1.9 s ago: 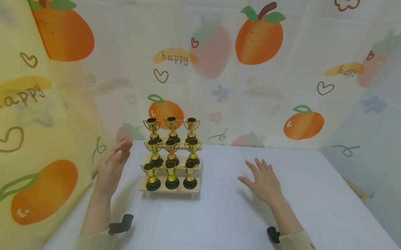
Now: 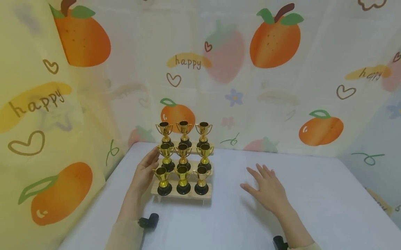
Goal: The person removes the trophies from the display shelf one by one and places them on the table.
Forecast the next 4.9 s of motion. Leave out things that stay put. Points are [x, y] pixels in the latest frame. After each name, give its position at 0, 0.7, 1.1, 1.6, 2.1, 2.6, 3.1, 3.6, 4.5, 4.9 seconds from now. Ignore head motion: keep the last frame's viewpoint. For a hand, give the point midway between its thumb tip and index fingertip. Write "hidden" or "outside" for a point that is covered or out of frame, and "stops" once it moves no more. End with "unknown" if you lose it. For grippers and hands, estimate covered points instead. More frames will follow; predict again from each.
small gold trophy with black base: [202, 181] [202, 181] [202, 181] [202, 180] [202, 181] [207, 180] [217, 179] [231, 174] [236, 160] [236, 158]
right hand: [241, 176] [214, 172] [201, 172] [197, 174] [197, 175] [202, 175] [212, 174] [227, 168] [232, 155] [232, 152]

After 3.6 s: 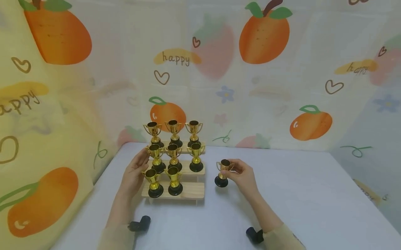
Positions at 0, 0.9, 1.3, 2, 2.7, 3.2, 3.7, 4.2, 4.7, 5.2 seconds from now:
small gold trophy with black base: [223, 173] [228, 159] stops
right hand: [219, 167] [225, 153] [225, 150] [225, 154] [225, 154] [226, 154] [232, 147] [219, 145] [192, 165] [174, 174]

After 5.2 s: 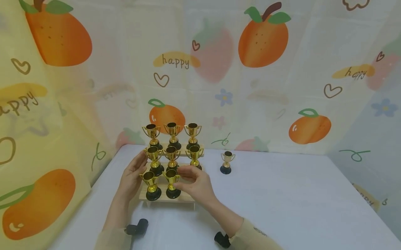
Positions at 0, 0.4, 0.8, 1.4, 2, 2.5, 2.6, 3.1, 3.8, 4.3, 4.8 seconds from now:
small gold trophy with black base: [172, 184] [172, 184] [172, 184] [172, 184] [173, 184] [176, 185] [177, 186] [188, 186] [201, 185] [214, 178] [226, 171]
right hand: [172, 176] [168, 176] [166, 175] [166, 176] [167, 176] [170, 178] [172, 178] [183, 178] [196, 178] [209, 172] [223, 164]

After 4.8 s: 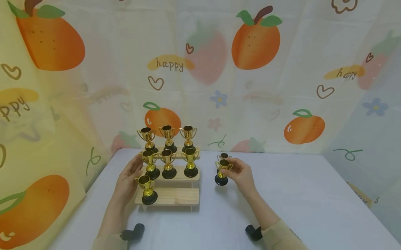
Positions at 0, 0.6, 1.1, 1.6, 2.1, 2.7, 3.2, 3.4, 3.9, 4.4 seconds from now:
small gold trophy with black base: [222, 172] [232, 169] [237, 166] stops
right hand: [219, 166] [228, 162] [234, 159] [235, 156] [236, 156] [236, 157] stops

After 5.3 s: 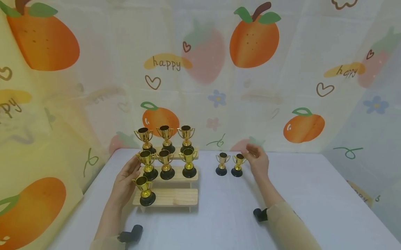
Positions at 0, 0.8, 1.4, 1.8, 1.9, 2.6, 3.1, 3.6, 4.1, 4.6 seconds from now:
right hand: [241, 148] [223, 146] [187, 161] [161, 174] [155, 176] [148, 177] [144, 182] [142, 184] stops

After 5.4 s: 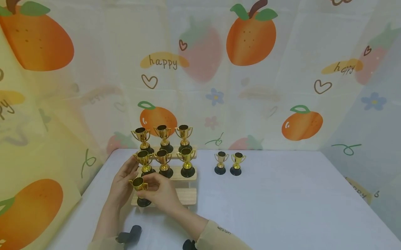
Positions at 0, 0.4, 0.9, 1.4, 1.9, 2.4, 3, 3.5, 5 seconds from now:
small gold trophy with black base: [141, 192] [142, 191] [146, 192] [154, 191] [169, 192] [185, 186] [205, 181] [222, 172] [255, 164]
right hand: [136, 185] [137, 184] [142, 185] [150, 185] [166, 186] [182, 180] [202, 175] [220, 167] [253, 158]

